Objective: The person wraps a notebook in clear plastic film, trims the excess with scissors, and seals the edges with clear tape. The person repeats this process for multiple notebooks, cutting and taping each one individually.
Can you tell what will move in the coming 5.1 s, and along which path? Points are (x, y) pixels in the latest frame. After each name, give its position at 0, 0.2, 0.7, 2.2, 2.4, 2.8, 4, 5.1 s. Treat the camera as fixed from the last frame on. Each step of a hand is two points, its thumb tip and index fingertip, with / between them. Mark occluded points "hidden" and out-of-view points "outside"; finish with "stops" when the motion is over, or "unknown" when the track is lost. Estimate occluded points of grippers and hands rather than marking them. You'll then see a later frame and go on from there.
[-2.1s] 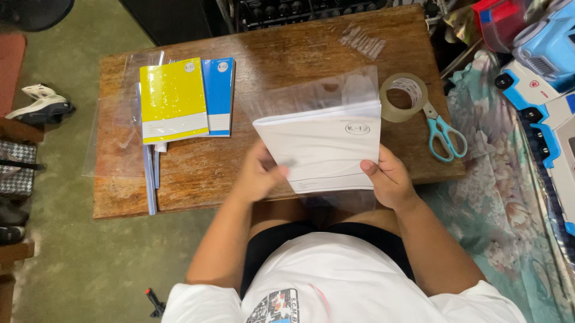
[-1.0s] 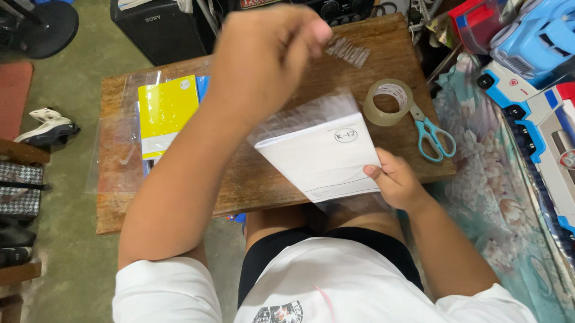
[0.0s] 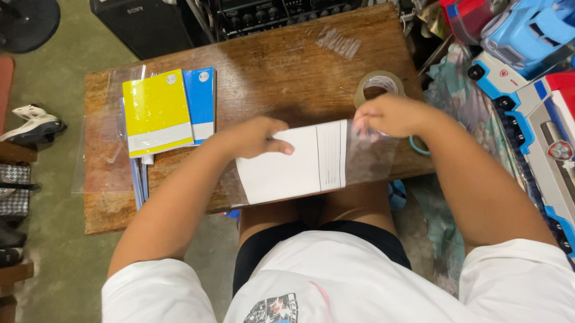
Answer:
white notebook in clear plastic film: (293, 162) (294, 155) (340, 146) (364, 122) (361, 119) (364, 111) (355, 108) (311, 138)
scissors with turquoise handles: (417, 142) (417, 142) (417, 142) (465, 132) (467, 141) (483, 173) (507, 180) (430, 198)
left hand: (293, 155)/(289, 143) (285, 145)/(281, 137) (310, 143)/(305, 144) (366, 116)/(381, 94) (361, 113)/(375, 92) (362, 105)/(377, 84) (355, 101)/(371, 76) (308, 129)/(320, 112)
right hand: (360, 126)/(356, 130) (382, 90)/(380, 87) (361, 160)/(363, 143) (421, 149)/(429, 146) (429, 175)/(443, 163) (448, 200)/(447, 192) (435, 221)/(435, 203) (398, 234)/(405, 229)

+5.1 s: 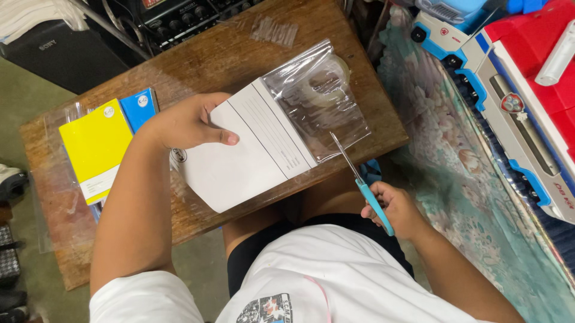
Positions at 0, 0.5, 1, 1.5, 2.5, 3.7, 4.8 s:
white notebook in clear plastic film: (243, 147) (247, 151) (250, 151) (258, 156) (259, 162) (264, 170) (244, 132)
scissors with turquoise handles: (362, 185) (362, 185) (364, 185) (366, 184) (363, 184) (358, 173) (365, 126)
left hand: (235, 140)/(245, 117) (240, 147)/(253, 119) (244, 148)/(257, 121) (253, 154)/(266, 131) (255, 161)/(271, 137) (259, 170)/(278, 144) (232, 138)/(233, 108)
right hand: (365, 211)/(370, 204) (360, 210)/(369, 205) (360, 208)/(368, 203) (358, 209)/(365, 197) (353, 207)/(364, 202) (342, 197)/(350, 184) (353, 154)/(345, 151)

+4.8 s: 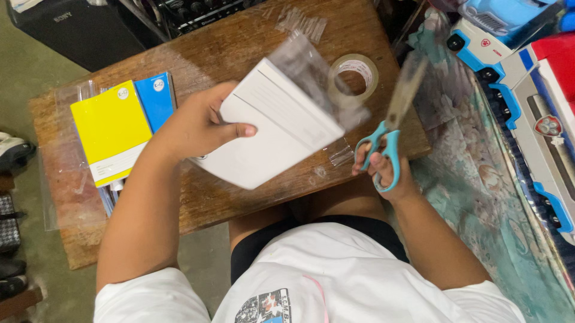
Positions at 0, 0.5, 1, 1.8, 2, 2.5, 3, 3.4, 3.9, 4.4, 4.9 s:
white notebook in clear plastic film: (268, 126) (291, 109) (292, 119) (221, 72) (220, 81) (247, 98) (248, 96) (256, 99) (233, 105) (242, 164) (262, 142)
scissors with turquoise handles: (389, 130) (406, 108) (409, 116) (396, 108) stops
clear plastic film offcut: (340, 154) (340, 154) (340, 154) (340, 154) (340, 154) (342, 143) (343, 135) (347, 136) (318, 119) (306, 106) (245, 60)
left hand: (255, 131)/(258, 100) (269, 120)/(253, 86) (270, 128)/(256, 92) (195, 76)/(167, 62) (198, 91)/(159, 72) (223, 114)/(207, 93) (219, 117)/(208, 102) (229, 120)/(216, 106) (211, 101)/(198, 81) (237, 156)/(243, 133) (265, 132)/(256, 108)
right hand: (374, 157)/(364, 153) (381, 128)/(401, 120) (398, 132)/(425, 131) (393, 134)/(418, 118) (391, 135)/(414, 117) (385, 147)/(343, 113) (335, 147)/(323, 127) (332, 145)/(330, 133) (321, 164)/(320, 138) (319, 127)/(301, 100) (280, 64)/(260, 43)

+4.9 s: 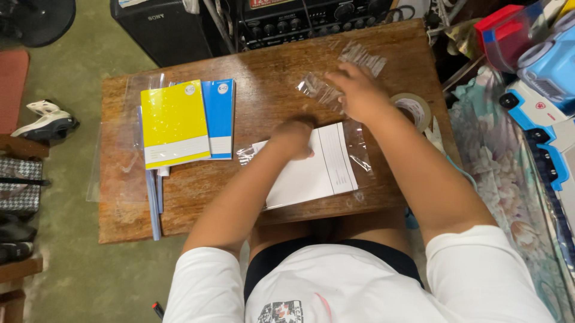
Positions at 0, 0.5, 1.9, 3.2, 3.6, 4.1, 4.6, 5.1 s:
white notebook in clear plastic film: (305, 165) (306, 167) (309, 177) stops
roll of clear tape: (409, 113) (405, 120) (381, 183) (379, 188) (380, 184) (386, 185) (377, 182) (357, 198)
clear plastic film offcut: (322, 92) (331, 101) stops
left hand: (310, 157)/(306, 133) (315, 159)/(311, 126) (351, 201)/(353, 186) (343, 203)/(344, 191) (338, 199)/(354, 185) (345, 200)/(360, 181) (355, 182)/(355, 168) (355, 168)/(344, 150)
right hand: (343, 99)/(330, 77) (397, 141)/(396, 131) (380, 202)/(383, 203) (382, 209)/(382, 214) (379, 207)/(384, 212) (381, 209)/(386, 212) (367, 210)/(375, 204) (363, 200)/(358, 188)

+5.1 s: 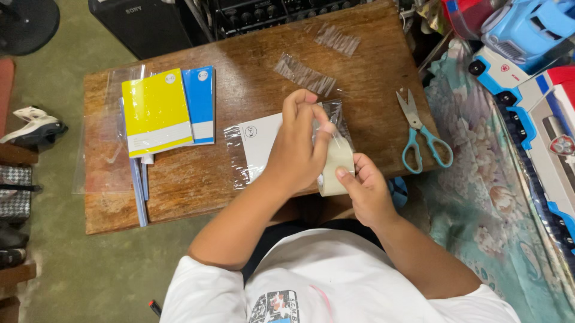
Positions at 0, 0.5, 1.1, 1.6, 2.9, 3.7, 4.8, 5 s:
scissors with turquoise handles: (417, 130) (417, 130) (417, 132) (441, 162) (409, 166) (417, 128) stops
roll of clear tape: (336, 167) (334, 198) (326, 201) (325, 203) (332, 217) (355, 155) (379, 91) (382, 91)
piece of clear tape: hidden hidden hidden hidden (343, 155) (347, 89) (355, 60) (368, 70)
left hand: (328, 135)/(317, 119) (344, 196)/(319, 135) (342, 201)/(323, 130) (341, 202)/(328, 129) (350, 220)/(334, 145) (366, 146)/(329, 87) (361, 104)/(345, 62) (344, 93)/(352, 79)
right hand: (342, 170)/(338, 160) (385, 167)/(375, 169) (421, 164)/(441, 137) (479, 203)/(433, 157) (431, 198)/(407, 169) (427, 150)/(438, 127) (412, 151)/(435, 123) (423, 134)/(431, 121)

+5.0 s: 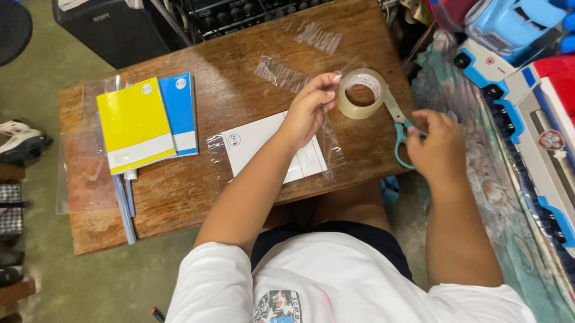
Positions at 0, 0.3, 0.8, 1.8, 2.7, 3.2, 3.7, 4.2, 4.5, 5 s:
scissors with turquoise handles: (402, 125) (408, 124) (429, 152) (377, 168) (373, 166) (363, 176) (417, 127) (382, 123) stops
piece of clear tape: (350, 70) (351, 99) (347, 120) (354, 132) (335, 151) (331, 144) (321, 116) (318, 129) (309, 129) (280, 108)
left hand: (328, 95)/(336, 79) (315, 118)/(328, 104) (306, 131)/(321, 121) (311, 143)/(329, 132) (305, 170)/(319, 145) (323, 140)/(311, 71) (295, 123)/(273, 72) (286, 144)/(273, 93) (281, 147)/(267, 96) (265, 149)/(244, 95)
right hand: (411, 131)/(418, 117) (407, 151)/(426, 133) (432, 198)/(419, 157) (376, 215)/(384, 183) (379, 190)/(384, 181) (365, 196)/(391, 177) (411, 148)/(439, 145) (355, 144)/(360, 127) (314, 132)/(316, 129) (295, 136)/(279, 90)

